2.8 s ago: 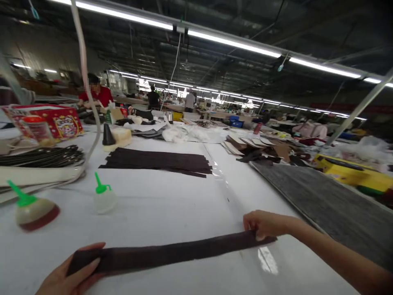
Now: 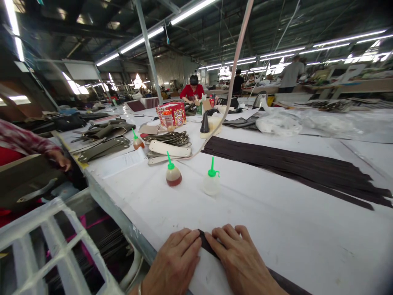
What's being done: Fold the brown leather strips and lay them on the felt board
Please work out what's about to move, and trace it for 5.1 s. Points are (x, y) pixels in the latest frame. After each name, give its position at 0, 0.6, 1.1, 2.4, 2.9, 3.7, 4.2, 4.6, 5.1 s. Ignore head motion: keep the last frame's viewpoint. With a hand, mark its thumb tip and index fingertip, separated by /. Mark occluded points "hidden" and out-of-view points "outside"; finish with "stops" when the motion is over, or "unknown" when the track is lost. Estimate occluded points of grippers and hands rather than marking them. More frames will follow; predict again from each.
dark brown leather strip: (279, 280) (275, 276) (276, 275) outside outside outside outside outside outside
left hand: (195, 254)/(205, 241) (192, 253)/(202, 241) (190, 254)/(201, 241) (202, 250)/(217, 240) (201, 253)/(227, 247) (247, 283)/(263, 278) (245, 289)/(271, 278) (244, 288)/(276, 281) outside
right hand: (215, 250)/(205, 240) (221, 250)/(200, 233) (215, 250)/(198, 234) (234, 259)/(225, 256) (255, 273)/(242, 269) (280, 290)/(271, 292) outside outside outside

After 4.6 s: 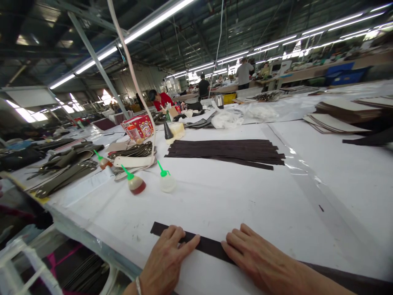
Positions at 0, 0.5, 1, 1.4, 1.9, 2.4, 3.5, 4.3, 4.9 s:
dark brown leather strip: (258, 260) (265, 264) (278, 269) (272, 270) (272, 272) (283, 277) (252, 265) (268, 274) (281, 280)
left hand: (180, 249)/(200, 236) (198, 251)/(217, 240) (216, 261)/(235, 247) (217, 266)/(243, 249) (217, 264)/(247, 253) (269, 287)/(293, 277) (271, 278)/(308, 279) (304, 290)/outside outside
right hand: (237, 251)/(231, 259) (246, 258)/(238, 262) (261, 264)/(256, 267) (279, 271)/(270, 273) (310, 283)/(306, 293) (318, 291)/outside outside outside outside

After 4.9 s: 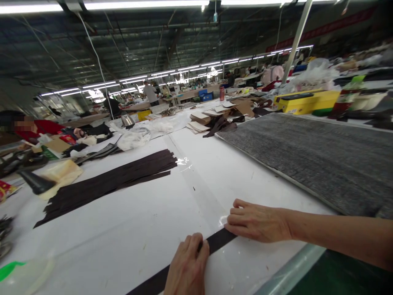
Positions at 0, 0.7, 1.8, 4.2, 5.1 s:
dark brown leather strip: (160, 281) (166, 277) (159, 284) outside (138, 181)
left hand: (191, 260)/(208, 245) (202, 256)/(219, 234) (194, 267)/(203, 240) outside (93, 198)/(91, 199)
right hand: (235, 231)/(227, 230) (251, 224)/(242, 223) (226, 256)/(204, 247) unknown

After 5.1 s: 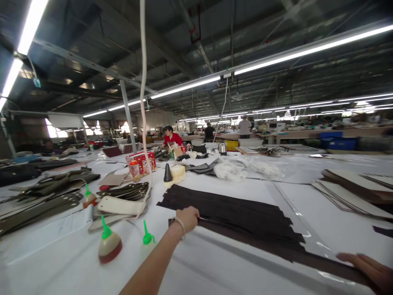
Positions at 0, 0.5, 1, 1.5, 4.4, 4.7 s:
dark brown leather strip: (246, 237) (218, 212) (217, 212) (224, 213) hidden hidden
left hand: (200, 221)/(196, 218) (186, 197)/(182, 194) (189, 190)/(185, 187) (207, 200)/(204, 196) unknown

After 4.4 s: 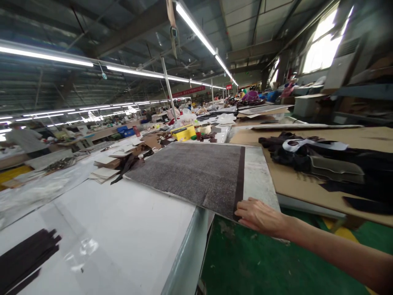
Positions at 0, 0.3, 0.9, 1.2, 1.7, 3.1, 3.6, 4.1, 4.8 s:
dark brown leather strip: (241, 174) (241, 172) (241, 173) (240, 173) (239, 172) hidden hidden (97, 251) hidden

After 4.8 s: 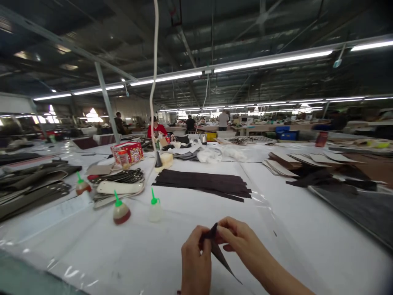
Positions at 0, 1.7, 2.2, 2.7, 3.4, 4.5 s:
dark brown leather strip: (216, 247) (216, 265) (206, 262) (196, 259) (187, 257) (183, 259)
left hand: (211, 235)/(215, 237) (147, 251)/(145, 241) unknown
right hand: (217, 228)/(215, 234) (314, 289)/(308, 281) (311, 265)/(297, 255) (151, 253)/(148, 244) (149, 254)/(142, 255) (149, 256)/(139, 259)

